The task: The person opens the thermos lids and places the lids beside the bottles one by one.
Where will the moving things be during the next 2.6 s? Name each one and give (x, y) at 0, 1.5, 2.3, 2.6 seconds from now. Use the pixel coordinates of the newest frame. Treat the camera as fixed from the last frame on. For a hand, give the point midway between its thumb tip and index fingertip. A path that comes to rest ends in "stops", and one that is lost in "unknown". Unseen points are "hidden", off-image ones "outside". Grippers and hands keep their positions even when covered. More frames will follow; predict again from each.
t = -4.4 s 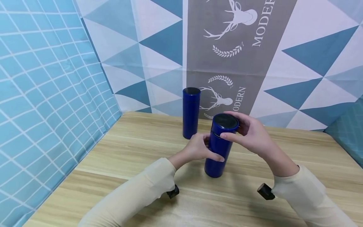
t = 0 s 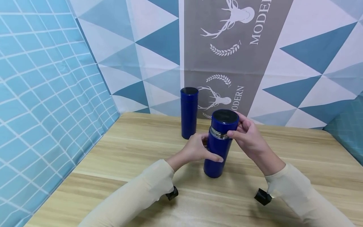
blue thermos bottle: (217, 155) (183, 142) (159, 136) (155, 133)
blue thermos lid with black top: (225, 121) (256, 124) (261, 132) (262, 142)
left hand: (219, 151) (182, 138) (155, 130) (151, 127)
right hand: (224, 123) (255, 122) (257, 132) (256, 142)

